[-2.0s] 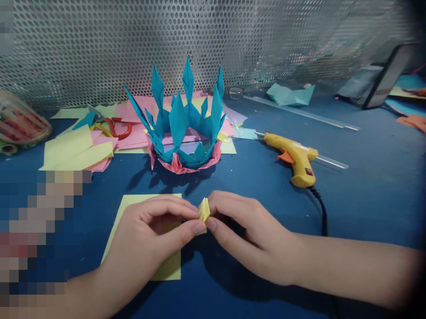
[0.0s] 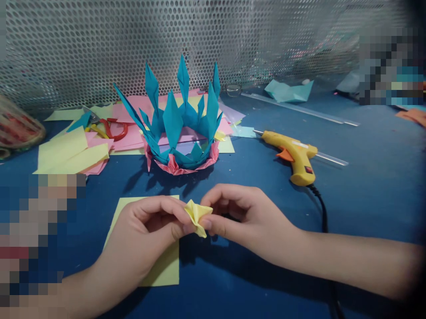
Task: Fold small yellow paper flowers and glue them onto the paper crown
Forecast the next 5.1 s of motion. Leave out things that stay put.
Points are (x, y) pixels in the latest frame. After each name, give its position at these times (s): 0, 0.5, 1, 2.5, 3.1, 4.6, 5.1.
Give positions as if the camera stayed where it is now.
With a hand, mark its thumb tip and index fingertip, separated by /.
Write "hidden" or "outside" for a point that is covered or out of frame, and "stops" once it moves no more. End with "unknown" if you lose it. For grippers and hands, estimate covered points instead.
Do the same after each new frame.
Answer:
small yellow paper flower: (197, 216) (200, 222) (200, 215) (193, 215) (192, 217) (191, 235) (199, 222)
left hand: (193, 222)/(193, 228) (193, 222)/(198, 228) (194, 231)/(209, 217) (201, 218)/(206, 203) (200, 212)/(205, 210) (189, 228)/(207, 202) (198, 224)/(214, 208)
right hand: (195, 224)/(203, 218) (207, 232)/(206, 232) (207, 221)/(205, 223) (213, 213)/(203, 222) (207, 215)/(195, 218) (209, 242)/(205, 247) (215, 219)/(206, 229)

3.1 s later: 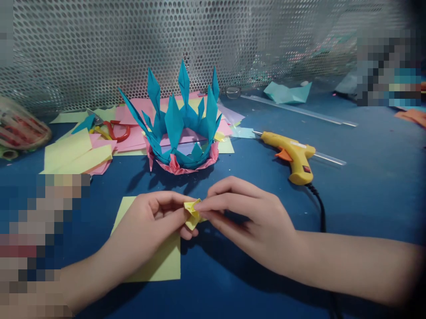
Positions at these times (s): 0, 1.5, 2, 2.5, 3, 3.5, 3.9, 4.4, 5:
small yellow paper flower: (193, 214) (192, 230) (199, 218) (196, 234) (198, 233) (200, 251) (201, 245) (202, 212) (198, 216)
left hand: (200, 209)/(205, 207) (190, 224)/(207, 199) (199, 220)/(213, 205) (197, 209)/(210, 197) (202, 211)/(207, 240) (209, 231)/(204, 281) (209, 227)/(196, 225) (210, 234)/(203, 208) (197, 217)/(212, 211)
right hand: (207, 211)/(195, 214) (209, 236)/(205, 241) (214, 214)/(206, 224) (209, 231)/(203, 239) (213, 225)/(208, 233) (216, 261)/(208, 262) (216, 251)/(208, 253) (214, 216)/(210, 222) (211, 218)/(207, 225)

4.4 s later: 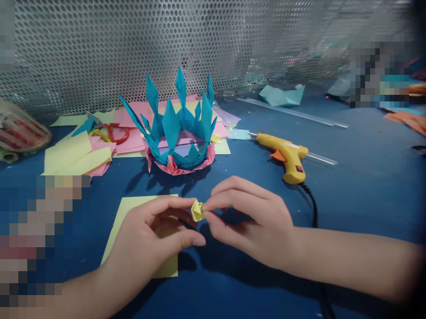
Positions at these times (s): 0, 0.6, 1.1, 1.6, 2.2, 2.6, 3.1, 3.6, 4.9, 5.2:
small yellow paper flower: (198, 210) (194, 214) (196, 225) (196, 225) (195, 225) (195, 227) (194, 235) (194, 239) (181, 200) (181, 201)
yellow hot glue gun: (286, 152) (286, 152) (286, 152) (286, 152) (286, 152) (286, 152) (286, 152) (286, 152) (275, 149) (276, 133)
left hand: (205, 230)/(199, 207) (193, 216)/(207, 209) (196, 218)/(201, 237) (194, 218)/(201, 237) (194, 218)/(192, 243) (193, 216)/(199, 238) (195, 218)/(190, 248) (199, 219)/(181, 251) (187, 200)/(181, 192) (184, 191)/(185, 191)
right hand: (209, 213)/(205, 219) (207, 216)/(202, 222) (206, 228)/(200, 235) (205, 230)/(199, 233) (207, 231)/(205, 236) (209, 236)/(199, 232) (213, 244)/(199, 243) (214, 253)/(199, 255) (267, 159)/(293, 167) unknown

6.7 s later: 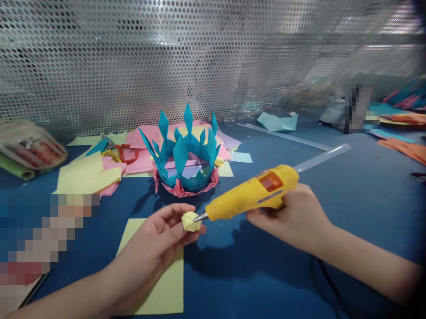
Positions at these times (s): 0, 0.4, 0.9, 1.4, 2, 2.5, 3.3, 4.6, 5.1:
yellow hot glue gun: (260, 192) (260, 192) (264, 195) (264, 193) (266, 196) (266, 196) (272, 204) (279, 170) (290, 159)
right hand: (258, 204)/(270, 215) (256, 202)/(269, 214) (253, 202)/(259, 211) (253, 202)/(261, 210) (251, 200)/(254, 203) (250, 200)/(256, 205) (250, 202)/(256, 202) (269, 171)/(288, 175) (280, 160)/(308, 170)

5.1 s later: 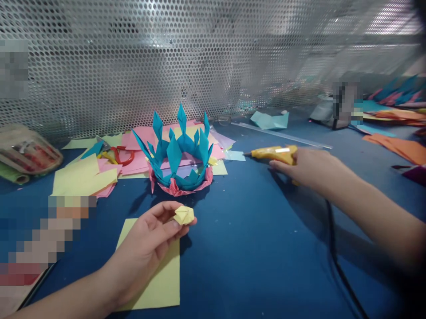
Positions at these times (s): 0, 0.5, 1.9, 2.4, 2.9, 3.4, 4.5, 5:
small yellow paper flower: (184, 215) (192, 217) (219, 207) (228, 184) (233, 170) (237, 169) (262, 169) (248, 175)
yellow hot glue gun: (280, 156) (287, 160) stops
blue and pink paper crown: (180, 166) (180, 166) (180, 166) (181, 168) (182, 173) (180, 174) (169, 151) (187, 161)
left hand: (190, 216)/(183, 210) (195, 220)/(177, 225) unknown
right hand: (271, 158)/(297, 166) (226, 254)/(213, 248) (230, 201)/(227, 210) (235, 181)/(231, 184) (242, 173)/(234, 175) (244, 172)/(239, 174) (267, 172)/(253, 176) (248, 179)/(242, 182)

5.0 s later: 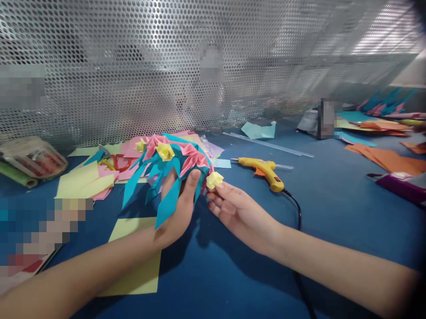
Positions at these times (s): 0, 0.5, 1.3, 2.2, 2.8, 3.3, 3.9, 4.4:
left hand: (206, 176)/(203, 169) (203, 174)/(201, 168) (216, 183)/(212, 174) (218, 182)/(214, 176) (219, 181)/(216, 178) (219, 184)/(216, 180) (215, 179)/(211, 175) (213, 173)/(207, 173)
right hand: (213, 184)/(211, 187) (213, 183)/(211, 188) (216, 184)/(214, 188) (213, 187)/(210, 189) (212, 190)/(212, 190) (213, 188)/(211, 188) (212, 188)/(212, 195) (217, 185)/(217, 196)

